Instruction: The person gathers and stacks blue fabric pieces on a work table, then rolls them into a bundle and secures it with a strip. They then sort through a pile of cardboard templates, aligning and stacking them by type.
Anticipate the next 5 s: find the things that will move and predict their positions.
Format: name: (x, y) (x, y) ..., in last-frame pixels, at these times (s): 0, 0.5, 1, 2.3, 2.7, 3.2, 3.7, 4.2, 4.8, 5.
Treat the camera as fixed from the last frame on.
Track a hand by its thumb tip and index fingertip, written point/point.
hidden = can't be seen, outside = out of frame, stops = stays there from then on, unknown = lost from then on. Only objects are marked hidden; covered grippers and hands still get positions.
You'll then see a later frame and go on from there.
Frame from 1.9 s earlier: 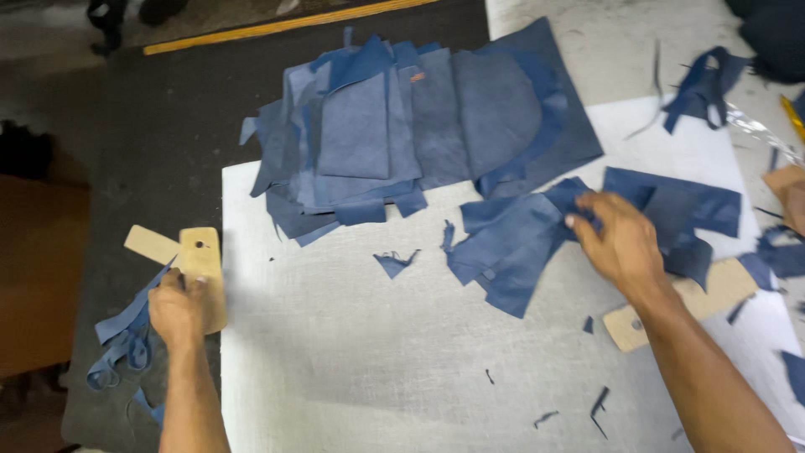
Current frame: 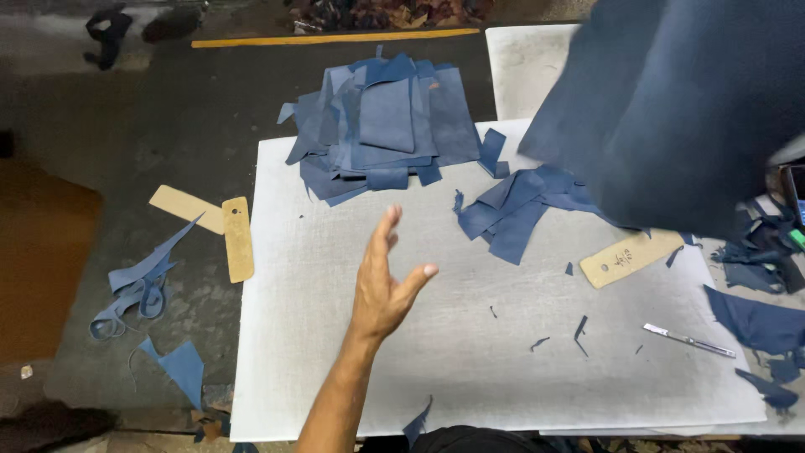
large curved blue fabric panel: hidden (501, 339) (299, 269) (351, 291) (341, 291) (331, 280) stops
rectangular blue fabric piece: (616, 177) (616, 177) (616, 177) (616, 177) (616, 177) (616, 177) (687, 173) (580, 327) (552, 267) (562, 291)
rectangular blue fabric piece: hidden hidden hidden hidden hidden (571, 206) (571, 206) (571, 206) (580, 345) (558, 295)
left hand: (443, 265)/(395, 204) (494, 356)/(503, 315) (270, 288)/(261, 286) (368, 386)/(325, 376) (349, 303)/(312, 284) (345, 311)/(309, 287) (343, 306)/(309, 287) (573, 317)/(568, 313) (530, 259)/(543, 261) (541, 285)/(551, 278)

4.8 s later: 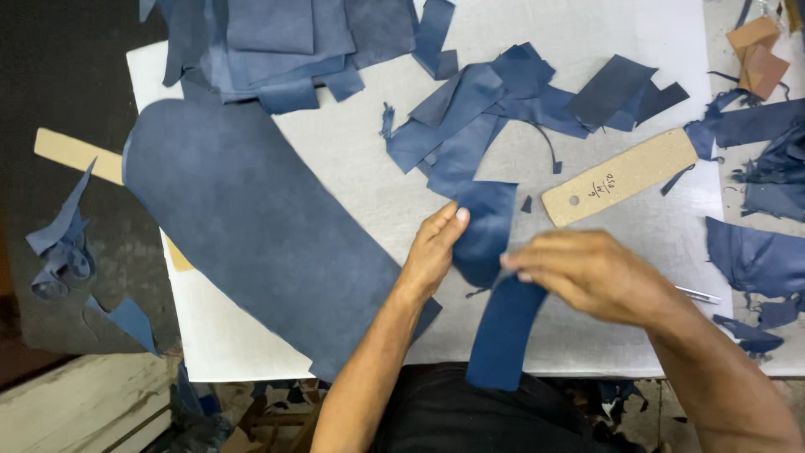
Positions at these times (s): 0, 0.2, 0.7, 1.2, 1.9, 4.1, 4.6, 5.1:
stack of blue fabric pieces: (283, 44) (283, 44) (283, 44) (283, 44) (283, 44) (268, 269) (315, 300) (301, 293)
rectangular blue fabric piece: (484, 229) (483, 274) (381, 338) (336, 342) (370, 373) hidden hidden hidden
rectangular blue fabric piece: (506, 333) (494, 262) (389, 338) (342, 345) (374, 376) hidden hidden hidden
left hand: (460, 217)/(481, 213) (465, 260)/(484, 242) (356, 362)/(356, 347) (292, 360)/(290, 359) (349, 317)/(337, 296) (175, 173)/(172, 164) (237, 226)/(231, 202) (319, 305)/(291, 270)
right hand: (520, 281)/(500, 266) (491, 246)/(483, 219) (412, 298)/(412, 294) (382, 313)/(382, 300) (471, 213)/(472, 202) (325, 332)/(326, 307) (389, 369)/(395, 382) (364, 313)/(349, 293)

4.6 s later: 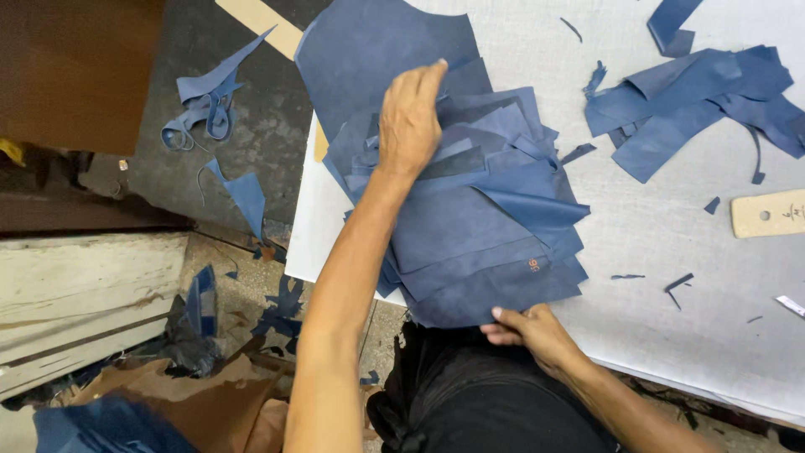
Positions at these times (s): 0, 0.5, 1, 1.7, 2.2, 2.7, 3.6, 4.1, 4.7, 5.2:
stack of blue fabric pieces: (472, 208) (459, 191) stops
bunch of short blue fabric strips: (686, 107) (686, 107) (686, 107) (686, 107) (686, 107) outside (711, 63) (734, 139) (618, 283) (447, 333)
small dark blue fabric rectangle: outside outside outside outside outside outside outside outside (733, 169) hidden
left hand: (436, 100)/(447, 71) (472, 215)/(462, 168) (473, 216)/(466, 166) (468, 241)/(461, 188) (732, 110)/(724, 86) outside/(692, 0) outside (722, 155)/(715, 138) (587, 289)/(592, 270) (434, 327)/(431, 302)
right hand: (498, 308)/(493, 324) (514, 240)/(510, 213) (492, 190)/(502, 146) (517, 144)/(519, 112) outside outside (733, 72)/(761, 55) (732, 142)/(733, 129) (707, 197)/(700, 185) (465, 347)/(445, 304)

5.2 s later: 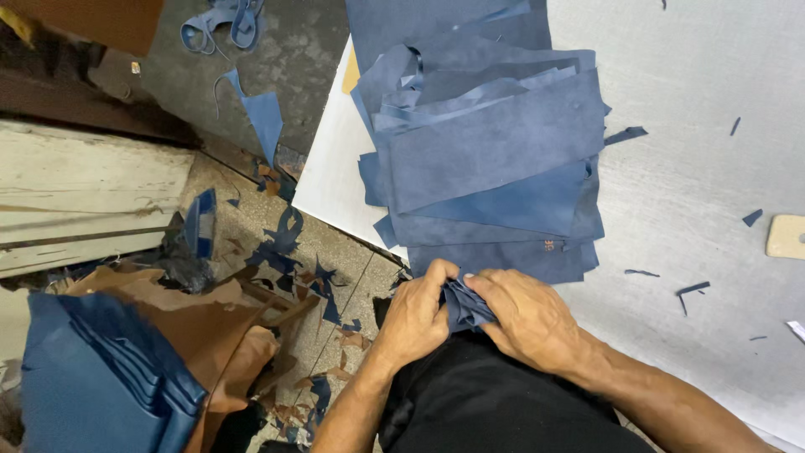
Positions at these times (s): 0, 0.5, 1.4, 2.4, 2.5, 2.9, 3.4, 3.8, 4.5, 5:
large curved blue fabric panel: (434, 19) (434, 19) (434, 19) (438, 65) (437, 58) (442, 60) (460, 69) (453, 93) (486, 150) (486, 159)
stack of blue fabric pieces: (484, 157) (484, 157) (489, 190) (485, 130) (481, 117) (489, 86) (501, 106) (484, 139) (501, 121) (497, 120)
bunch of short blue fabric strips: (465, 305) (520, 207) (497, 195) hidden hidden hidden hidden hidden hidden hidden
thin blue fabric scrap: hidden hidden hidden hidden hidden hidden hidden hidden (618, 165) (656, 154)
left hand: (451, 297)/(452, 271) (509, 207)/(513, 137) (506, 278)/(479, 201) (463, 161)/(445, 134) (461, 153)/(450, 142) (376, 56)/(370, 38) (468, 199)/(459, 159) (471, 231)/(448, 186) (465, 199)/(459, 167) (464, 197)/(460, 164)
right hand: (482, 322)/(470, 275) (550, 209)/(559, 170) (533, 272)/(531, 286) (494, 187)/(479, 150) (500, 176)/(481, 127) (508, 184)/(475, 116) (511, 171)/(485, 129) (511, 212)/(490, 177) (597, 173)/(619, 178) (690, 151)/(705, 165)

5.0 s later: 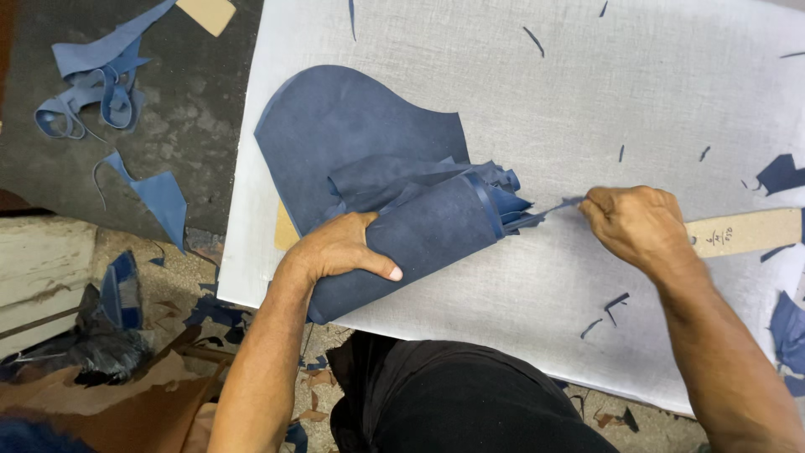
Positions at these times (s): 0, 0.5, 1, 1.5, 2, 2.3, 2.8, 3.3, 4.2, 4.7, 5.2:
large curved blue fabric panel: (409, 226) (410, 215) (369, 211) (352, 203) (327, 201) (323, 186) (301, 175) (300, 147) (567, 275) (499, 215) (517, 257)
stack of blue fabric pieces: (415, 180) (409, 175) (402, 171) (384, 176) hidden hidden hidden hidden hidden hidden hidden
long narrow blue fabric strip: hidden hidden hidden hidden hidden hidden hidden hidden outside outside (770, 239)
thin blue fabric scrap: (562, 205) (626, 114) hidden hidden hidden hidden hidden hidden hidden hidden hidden
left hand: (390, 282)/(384, 230) (387, 276)/(382, 227) (386, 278)/(372, 225) (397, 284)/(360, 213) (362, 276)/(342, 215) (366, 250)/(335, 199) (331, 225)/(299, 170) (343, 189)/(324, 156) (533, 284)/(531, 228) (491, 227)/(473, 186) (509, 271)/(489, 224)
right hand: (589, 205)/(602, 214) (648, 111)/(638, 137) (423, 285)/(389, 230) (426, 268)/(381, 206) (390, 249)/(363, 205) (386, 254)/(334, 189) (346, 222)/(285, 135) (323, 169)/(310, 98) (628, 325)/(618, 292) outside (724, 261)/(713, 244)

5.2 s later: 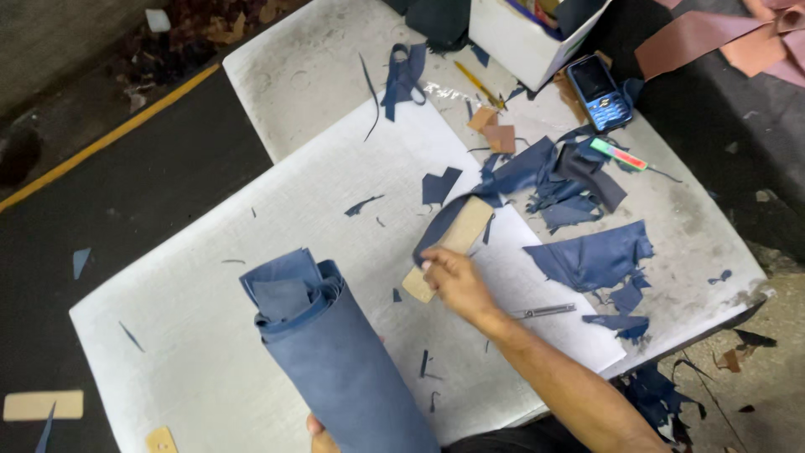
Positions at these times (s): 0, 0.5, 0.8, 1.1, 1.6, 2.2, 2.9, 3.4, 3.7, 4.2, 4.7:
large curved blue fabric panel: (346, 371) (326, 417) outside (258, 405) (272, 404) (269, 444) (266, 441) outside outside outside outside
long narrow blue fabric strip: (459, 211) (380, 313) (365, 405) (382, 426) outside (295, 434) (257, 436) outside outside outside outside
left hand: (339, 389)/(332, 360) (341, 413)/(346, 355) outside/(227, 397) (273, 449)/(241, 370) (293, 442)/(255, 375) (221, 422)/(217, 402) outside outside outside outside outside
right hand: (426, 260)/(418, 254) (383, 386)/(377, 395) (410, 414)/(407, 419) outside outside (261, 412)/(270, 410) (260, 412)/(266, 412) outside outside outside/(270, 452) outside/(236, 437)

